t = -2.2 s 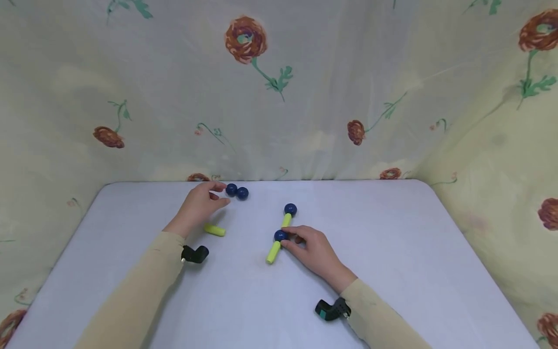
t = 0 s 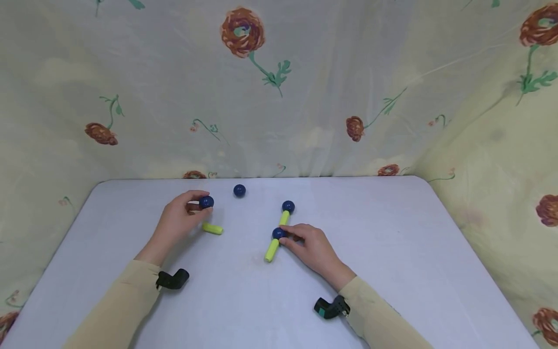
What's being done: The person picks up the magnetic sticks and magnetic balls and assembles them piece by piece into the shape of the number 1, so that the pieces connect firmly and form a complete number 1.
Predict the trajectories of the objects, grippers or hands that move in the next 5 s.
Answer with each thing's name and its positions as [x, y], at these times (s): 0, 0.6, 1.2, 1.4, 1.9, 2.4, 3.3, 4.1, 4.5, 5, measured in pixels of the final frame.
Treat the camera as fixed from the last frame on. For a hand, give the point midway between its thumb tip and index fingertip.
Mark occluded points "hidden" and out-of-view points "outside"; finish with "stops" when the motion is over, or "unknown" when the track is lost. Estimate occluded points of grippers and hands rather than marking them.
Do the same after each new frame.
blue magnetic ball: [206, 203] [218, 231] [233, 250] [235, 252] [245, 260] [251, 264] [261, 266] stops
left hand: [221, 201] [232, 230] [245, 246] [247, 249] [255, 258] [261, 261] [270, 261] stops

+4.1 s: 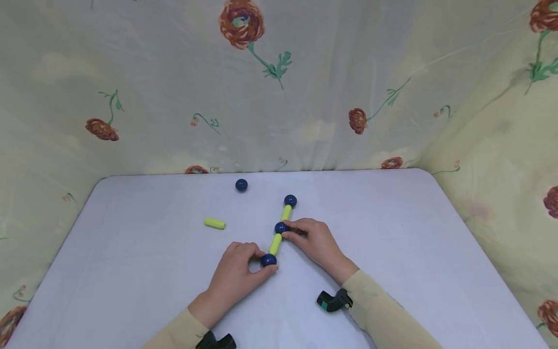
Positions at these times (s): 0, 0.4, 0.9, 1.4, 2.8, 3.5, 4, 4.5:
left hand: [278, 257] [277, 257] [276, 257] [277, 257] [274, 249] [241, 227] [224, 221] [223, 219]

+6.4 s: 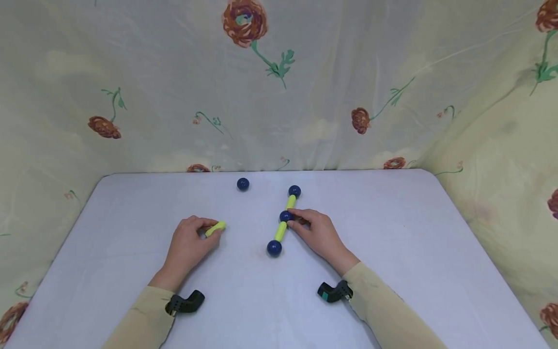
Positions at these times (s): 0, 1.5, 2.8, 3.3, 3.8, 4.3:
yellow-green magnetic stick: [215, 229] [247, 254] [262, 260] stops
left hand: [228, 225] [258, 249] [271, 256] stops
right hand: [293, 214] [294, 214] [293, 214] [293, 215] [296, 220] [282, 238]

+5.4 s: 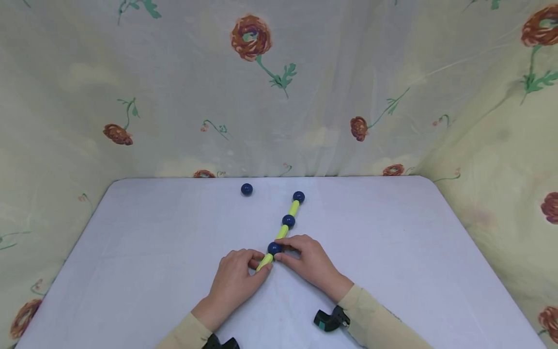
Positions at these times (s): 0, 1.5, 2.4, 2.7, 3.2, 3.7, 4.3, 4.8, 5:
blue magnetic ball: [247, 189] [247, 189] [247, 189] [245, 190] [238, 195] [233, 207] [233, 226] [232, 247] [231, 254]
left hand: [273, 255] [253, 188] [257, 189] [256, 189] [251, 195] [247, 206] [245, 223] [243, 243] [244, 251]

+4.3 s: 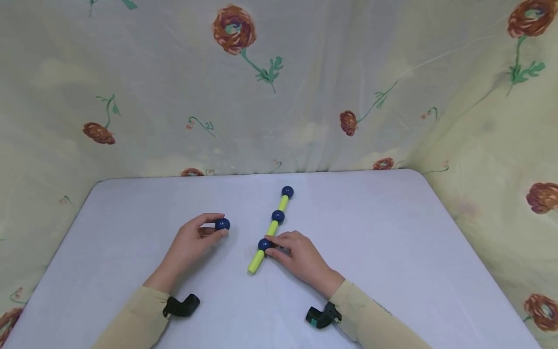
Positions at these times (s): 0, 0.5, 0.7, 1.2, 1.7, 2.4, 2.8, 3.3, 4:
blue magnetic ball: [264, 245] [264, 245] [264, 245] [264, 245] [264, 244] [264, 245] [264, 244] [264, 245] [253, 258]
blue magnetic ball: [222, 225] [221, 247] [221, 253] [230, 267] [233, 272] [243, 277] [246, 279] [247, 280] [244, 300]
yellow-green magnetic stick: [256, 262] [256, 262] [256, 262] [256, 262] [256, 262] [256, 262] [256, 262] [256, 262] [250, 278]
chain of magnetic balls and sticks: [278, 216] [278, 216] [278, 216] [278, 216] [278, 216] [278, 216] [278, 216] [278, 216] [257, 225]
left hand: [235, 222] [234, 242] [234, 250] [241, 262] [243, 268] [254, 274] [256, 275] [258, 275] [256, 292]
right hand: [273, 241] [273, 241] [273, 241] [272, 241] [272, 240] [273, 241] [273, 240] [276, 233] [265, 220]

